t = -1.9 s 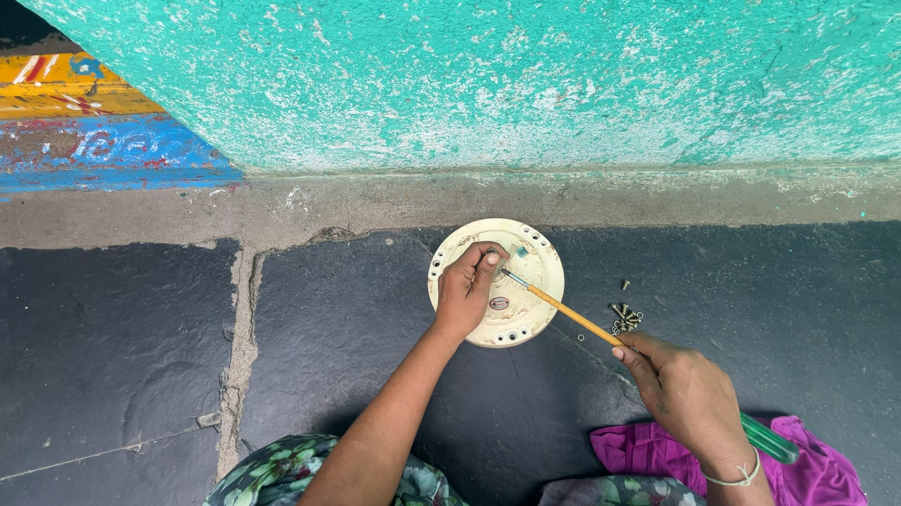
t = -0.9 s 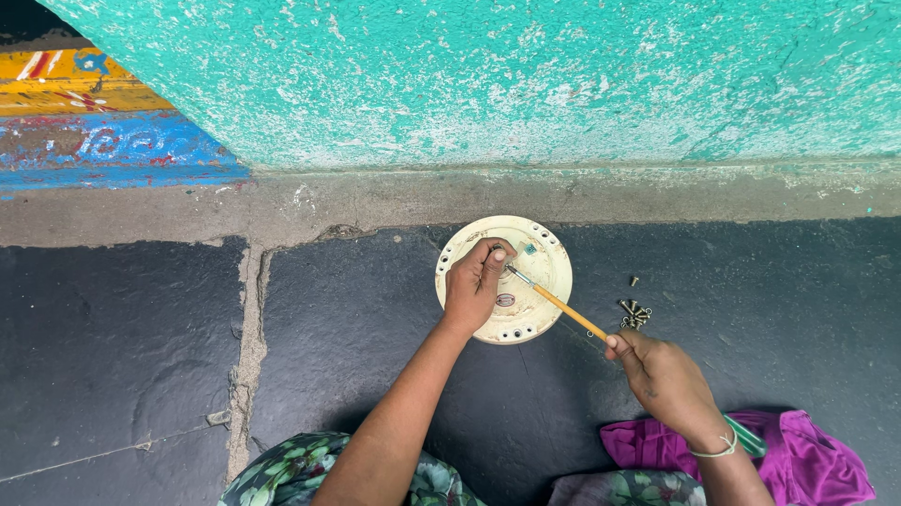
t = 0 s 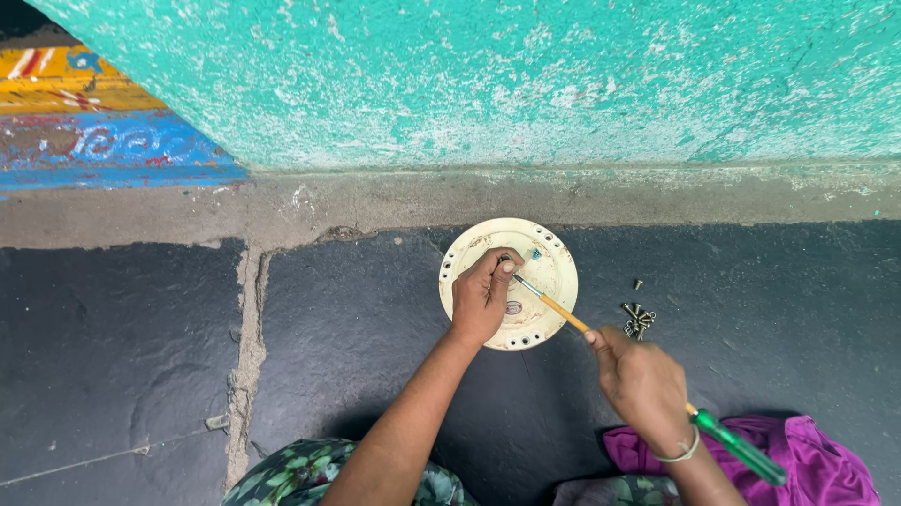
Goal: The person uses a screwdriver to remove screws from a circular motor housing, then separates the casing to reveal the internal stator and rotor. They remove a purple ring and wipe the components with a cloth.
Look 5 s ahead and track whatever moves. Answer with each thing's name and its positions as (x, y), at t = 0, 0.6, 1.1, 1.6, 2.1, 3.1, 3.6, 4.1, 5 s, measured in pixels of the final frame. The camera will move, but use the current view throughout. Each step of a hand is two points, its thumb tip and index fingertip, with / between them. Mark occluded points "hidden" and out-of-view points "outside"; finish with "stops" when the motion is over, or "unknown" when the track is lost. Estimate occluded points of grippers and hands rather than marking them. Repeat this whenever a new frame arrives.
yellow screwdriver with green handle: (641, 372) (636, 375) (660, 369) (659, 361) (666, 367) (662, 348) (635, 381) (680, 371) (674, 369)
left hand: (514, 262)/(519, 264) (515, 262)/(518, 263) (513, 269)/(517, 267) (524, 269)/(525, 266) (518, 268)/(527, 266) (520, 300)/(511, 258) (523, 306)/(529, 313) (520, 317)/(526, 275) (523, 317)/(527, 279)
right hand: (592, 340)/(602, 352) (584, 339)/(602, 355) (587, 336)/(609, 338) (585, 328)/(605, 328) (580, 327)/(595, 322) (586, 307)/(612, 295) (569, 349)/(569, 343) (595, 338)/(598, 334) (584, 335)/(593, 331)

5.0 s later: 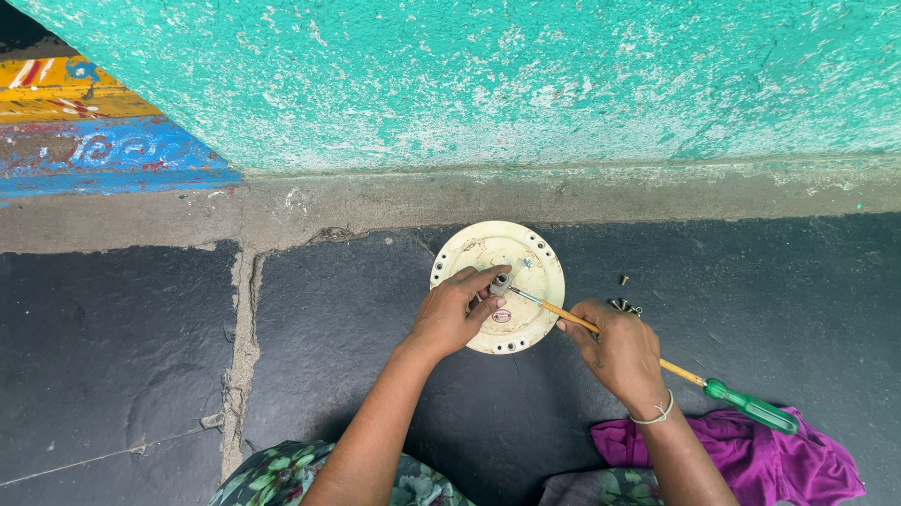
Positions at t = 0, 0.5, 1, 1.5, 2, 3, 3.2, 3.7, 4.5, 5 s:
yellow screwdriver with green handle: (649, 356) (644, 356) (646, 357) (646, 356) (643, 360) (618, 348) (642, 348) (736, 388) (723, 374) (723, 374)
small grey plastic clip: (500, 287) (500, 286) (500, 286) (502, 286) (502, 287) (507, 287) (505, 284) (508, 288) (538, 286) (539, 295)
left hand: (504, 307)/(508, 271) (505, 306)/(510, 270) (506, 306)/(510, 271) (505, 307)/(510, 271) (506, 307)/(510, 272) (508, 308)/(513, 271) (505, 307)/(513, 269) (517, 311)/(515, 275) (545, 312)/(540, 275) (544, 319)/(550, 284)
right hand: (563, 324)/(572, 321) (560, 319)/(569, 316) (555, 313)/(560, 310) (549, 316)/(561, 309) (543, 313)/(555, 307) (535, 305)/(542, 298) (554, 296)/(559, 291) (645, 291)/(657, 296) (578, 295)/(579, 279) (545, 308)/(538, 294)

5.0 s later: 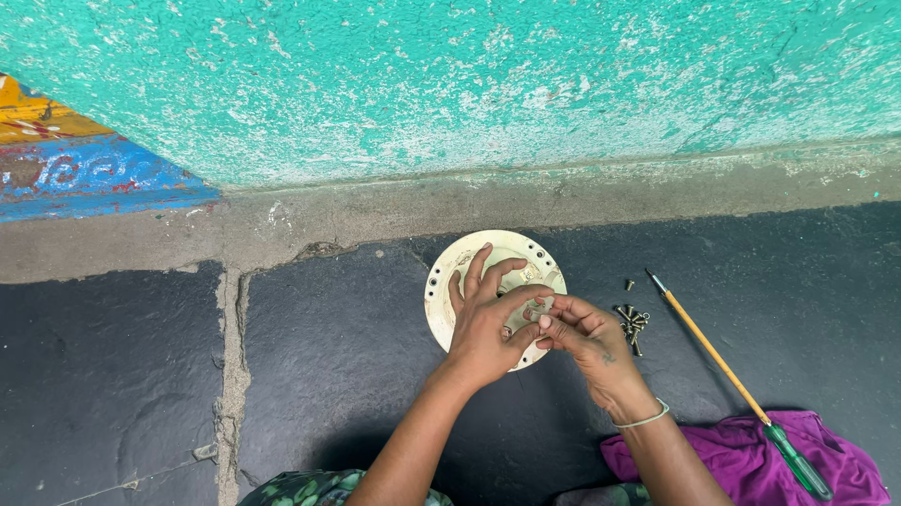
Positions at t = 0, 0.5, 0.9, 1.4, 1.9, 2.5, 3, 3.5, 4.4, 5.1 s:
small grey plastic clip: (536, 309) (596, 277) (601, 281) (591, 282) stops
left hand: (543, 333)/(548, 296) (518, 314)/(509, 276) (513, 315)/(508, 290) (513, 313)/(508, 293) (474, 303)/(483, 284) (459, 283)/(466, 274) (464, 302)/(459, 260) (489, 309)/(490, 291) (486, 313)/(480, 305) (463, 314)/(467, 313)
right hand: (544, 321)/(536, 305) (591, 302)/(605, 286) (598, 298)/(606, 284) (610, 292)/(615, 286) (588, 306)/(600, 298) (561, 318)/(572, 307) (555, 314)/(569, 291) (526, 340)/(529, 313) (528, 339)/(530, 309) (533, 331)/(536, 303)

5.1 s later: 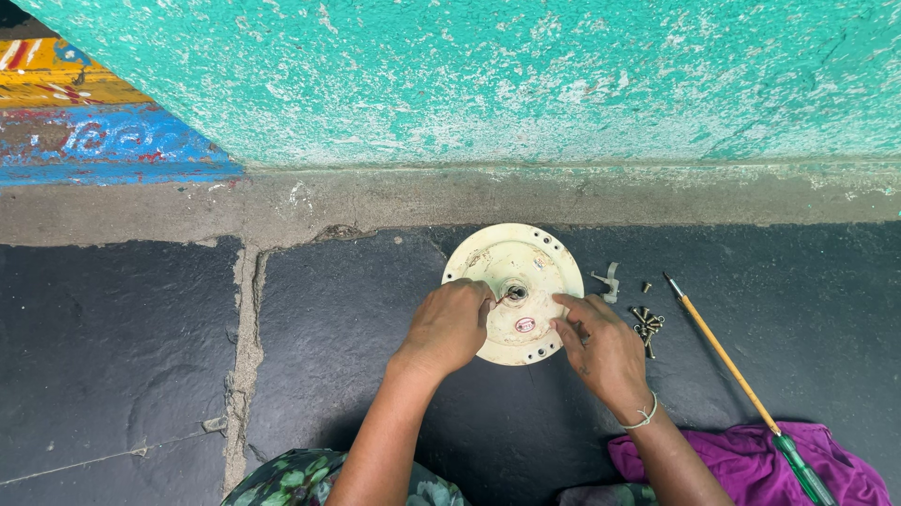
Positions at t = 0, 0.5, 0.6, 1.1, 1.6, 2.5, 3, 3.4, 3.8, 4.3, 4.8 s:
cream circular motor housing: (512, 294) (509, 287) (509, 288) (499, 289) (498, 288) (498, 292) (501, 294) (488, 294) stops
left hand: (483, 304)/(486, 304) (509, 349)/(521, 329) (499, 394)/(519, 360) (428, 355)/(458, 315) (433, 323)/(461, 283) (494, 305)/(516, 276) (498, 335)/(510, 273) (490, 306)/(507, 279) (490, 307)/(508, 279) (500, 307)/(504, 292) (501, 301)/(500, 295)
right hand: (551, 325)/(555, 297) (497, 375)/(500, 316) (499, 375)/(503, 313) (498, 372)/(499, 310) (505, 363)/(505, 308) (533, 323)/(530, 308) (517, 332)/(523, 318) (513, 319)/(520, 312) (515, 316)/(521, 309) (521, 305)/(522, 298) (506, 297)/(505, 289)

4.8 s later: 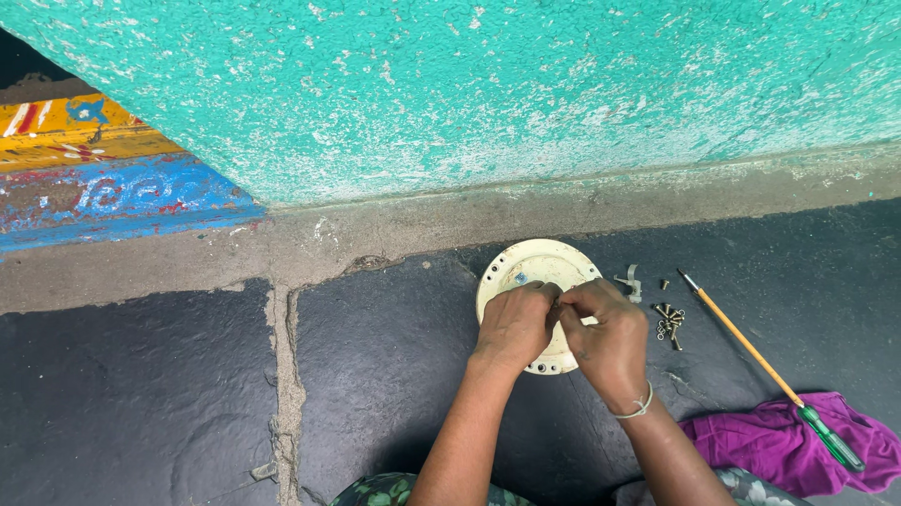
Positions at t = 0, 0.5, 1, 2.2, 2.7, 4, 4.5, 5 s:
left hand: (555, 309)/(552, 304) (562, 309)/(552, 298) (557, 313)/(555, 302) (555, 315)/(547, 304) (559, 312)/(549, 302) (563, 319)/(561, 298) (508, 277)/(508, 254) (495, 273)/(487, 286)
right hand: (567, 304)/(567, 297) (576, 310)/(578, 275) (577, 313)/(574, 304) (561, 296)/(560, 292) (570, 300)/(568, 292) (576, 308)/(573, 289) (628, 344)/(629, 320) (619, 325)/(608, 313)

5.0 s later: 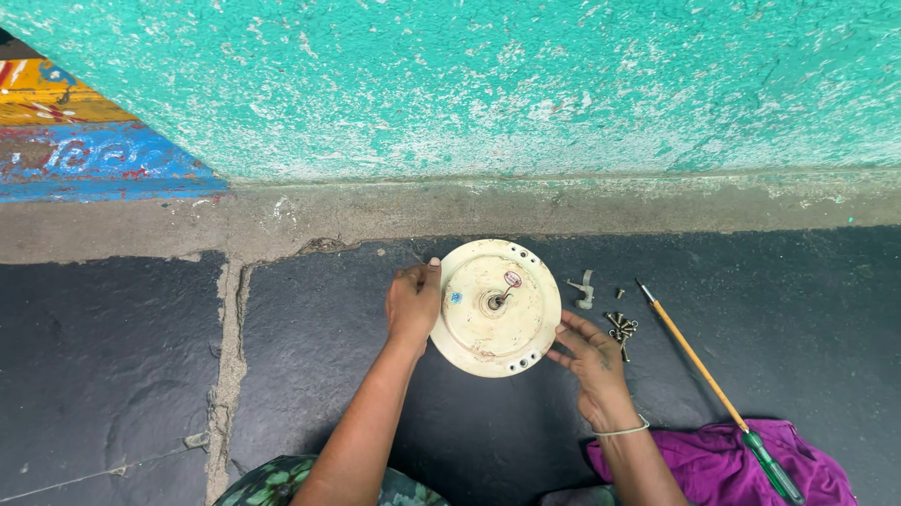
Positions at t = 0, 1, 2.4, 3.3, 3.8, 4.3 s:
cream circular motor housing: (494, 308) (494, 316) (530, 346) (517, 353) (522, 343) (522, 342)
left hand: (436, 260)/(433, 273) (442, 270)/(438, 284) (467, 277)/(489, 262) (462, 308)/(463, 299) (457, 296)/(471, 301) (457, 295)/(467, 293)
right hand: (560, 325)/(555, 314) (570, 324)/(568, 315) (596, 318)/(579, 294) (576, 337)/(576, 312) (589, 329)/(581, 304) (604, 325)/(583, 300)

